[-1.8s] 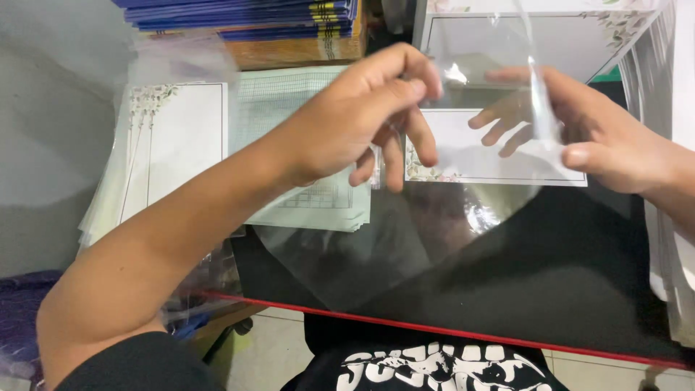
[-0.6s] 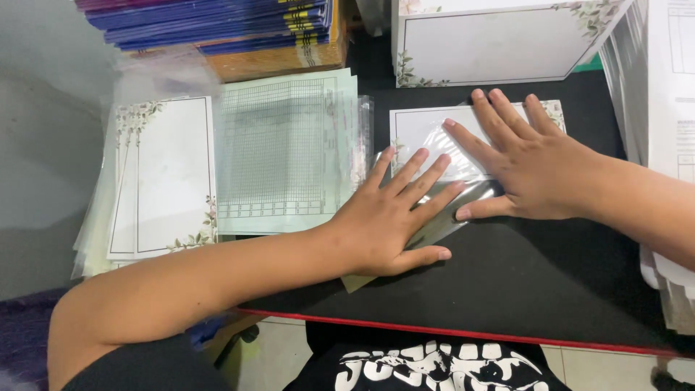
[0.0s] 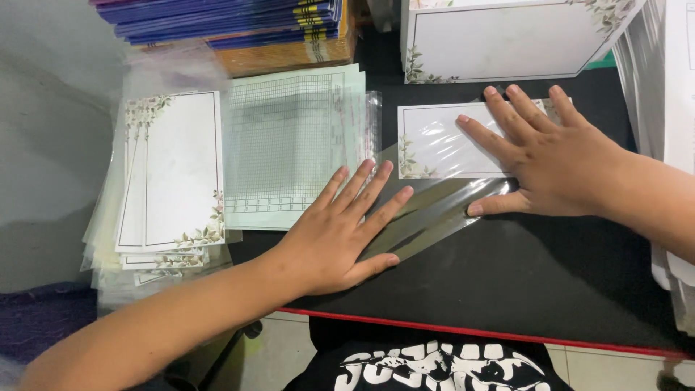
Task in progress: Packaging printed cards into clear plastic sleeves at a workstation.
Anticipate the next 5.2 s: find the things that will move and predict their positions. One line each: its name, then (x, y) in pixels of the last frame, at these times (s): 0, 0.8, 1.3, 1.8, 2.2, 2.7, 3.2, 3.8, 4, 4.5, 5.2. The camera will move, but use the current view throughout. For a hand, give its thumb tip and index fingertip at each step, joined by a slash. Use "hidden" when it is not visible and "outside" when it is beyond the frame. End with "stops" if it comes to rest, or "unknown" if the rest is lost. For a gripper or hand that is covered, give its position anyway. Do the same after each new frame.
clear plastic sleeve: (426, 191) (426, 184) (402, 171) (406, 169) (399, 177) (391, 157) (366, 153) (347, 138) (342, 137) (309, 144) (332, 156)
white floral printed card: (486, 139) (486, 139) (486, 139) (486, 139) (486, 139) (498, 147) (511, 142) (513, 88) (514, 91) (512, 129) (479, 173)
left hand: (399, 261)/(409, 189) (390, 264)/(401, 193) (360, 225)/(375, 182) (479, 205)/(507, 148) (462, 230)/(486, 161) (407, 205)/(463, 154) (408, 167)/(430, 152) (373, 145)/(400, 126) (371, 145)/(393, 119) (360, 160)/(381, 133) (389, 220)/(408, 166)
right hand: (477, 214)/(461, 120) (496, 178)/(505, 182) (498, 147)/(496, 112) (514, 136)/(506, 77) (502, 158)/(532, 91) (496, 151)/(535, 109) (513, 104)/(529, 114) (552, 42)/(574, 72) (547, 53)/(572, 77) (524, 85)/(543, 100) (487, 139)/(481, 133)

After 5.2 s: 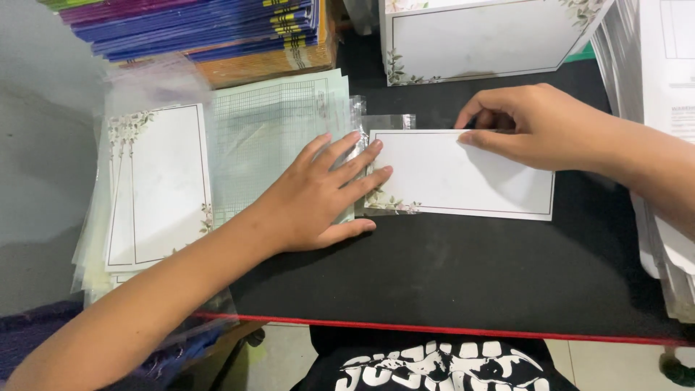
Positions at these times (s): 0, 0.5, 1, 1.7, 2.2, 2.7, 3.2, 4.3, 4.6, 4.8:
clear plastic sleeve: (313, 165) (317, 130) (335, 138) (374, 170) (401, 114) (400, 61) (429, 40) (461, 32) (453, 50) (448, 56)
white floral printed card: (460, 174) (472, 142) (468, 152) (476, 180) (467, 131) (445, 85) (443, 64) (454, 58) (456, 61) (451, 59)
left hand: (374, 226)/(389, 171) (394, 175)/(423, 117) (413, 157)/(447, 131) (469, 194)/(508, 189) (438, 237)/(435, 209) (415, 164)/(405, 163) (378, 116)/(379, 116) (395, 142)/(378, 143) (400, 145)/(381, 76) (396, 147)/(398, 111)
right hand: (466, 140)/(460, 134) (485, 95)/(474, 104) (476, 104)/(464, 113) (469, 132)/(456, 146) (496, 88)/(496, 104) (502, 71)/(495, 66) (488, 96)/(492, 88) (473, 134)/(472, 127) (488, 99)/(488, 33) (501, 76)/(522, 0)

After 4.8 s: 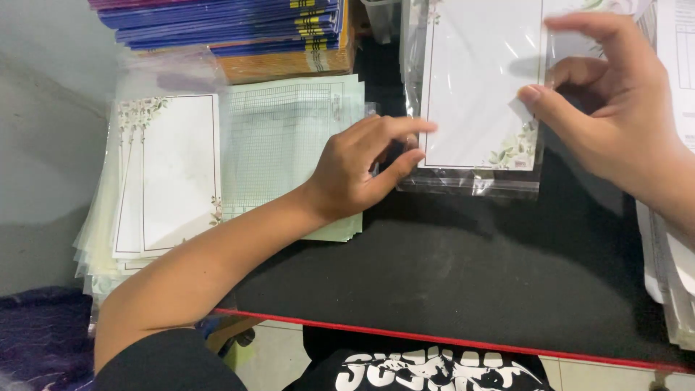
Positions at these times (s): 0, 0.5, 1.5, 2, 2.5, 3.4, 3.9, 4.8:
clear plastic sleeve: (478, 71) (499, 88) (480, 80) (481, 69) (473, 81) (489, 205) (469, 154) (464, 165)
white floral printed card: (481, 74) (499, 85) (480, 75) (482, 67) (473, 83) (486, 216) (458, 174) (453, 191)
left hand: (419, 155)/(425, 120) (406, 156)/(409, 107) (392, 125)/(411, 121) (379, 101)/(373, 116) (337, 81)/(362, 68) (410, 141)/(410, 111) (407, 133)/(413, 121) (410, 139)/(413, 105)
right hand: (527, 94)/(555, 23) (529, 120)/(524, 99) (483, 152)/(496, 98) (610, 23)/outside (580, 38)/(587, 30) (493, 167)/(487, 176) (497, 137)/(480, 132) (505, 109)/(497, 111)

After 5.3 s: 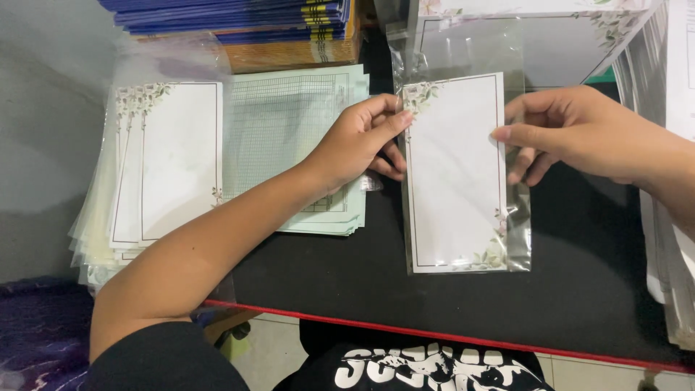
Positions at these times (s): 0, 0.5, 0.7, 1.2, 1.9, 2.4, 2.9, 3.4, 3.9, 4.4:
clear plastic sleeve: (464, 154) (470, 154) (473, 136) (497, 93) (483, 77) (484, 77) (503, 63) stops
white floral printed card: (456, 174) (461, 179) (461, 160) (483, 106) (476, 93) (478, 94) (493, 79) stops
left hand: (410, 118)/(411, 121) (409, 115)/(416, 119) (414, 115)/(420, 125) (415, 136)/(419, 134) (419, 139)/(420, 128) (420, 142)/(420, 126) (422, 148)/(421, 136) (423, 155)/(423, 133) (425, 155)/(423, 139) (424, 157)/(423, 140)
right hand: (493, 138)/(500, 155) (503, 125)/(501, 131) (513, 110)/(509, 115) (547, 62)/(549, 65) (513, 114)/(503, 92) (513, 112)/(503, 93) (533, 84)/(532, 58) (536, 79)/(539, 50) stops

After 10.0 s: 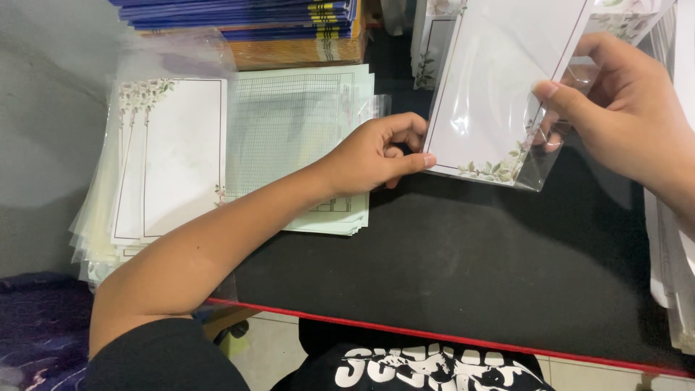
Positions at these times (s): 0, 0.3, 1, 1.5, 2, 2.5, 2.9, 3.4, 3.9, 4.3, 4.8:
clear plastic sleeve: (514, 65) (514, 65) (514, 65) (516, 63) (516, 62) (538, 84) (486, 140) (463, 170) (470, 174) (479, 177) (474, 171)
white floral printed card: (504, 80) (504, 81) (504, 80) (506, 80) (506, 78) (522, 99) (478, 157) (452, 191) (457, 197) (467, 203) (465, 203)
left hand: (432, 161)/(430, 147) (433, 161)/(432, 147) (432, 161)/(431, 146) (432, 161)/(433, 148) (434, 161)/(435, 144) (433, 168)/(431, 166) (436, 155)/(436, 150) (424, 131)/(420, 138) (422, 130)/(422, 135) (422, 133)/(434, 103) (419, 129)/(429, 107)
right hand: (542, 90)/(543, 61) (543, 90)/(543, 62) (543, 89)/(544, 61) (544, 88)/(545, 67) (543, 88)/(544, 64) (606, 31)/(606, 52) (547, 88)/(535, 76) (515, 120)/(492, 107) (513, 118)/(489, 104) (519, 113)/(500, 90) (513, 121)/(486, 104)

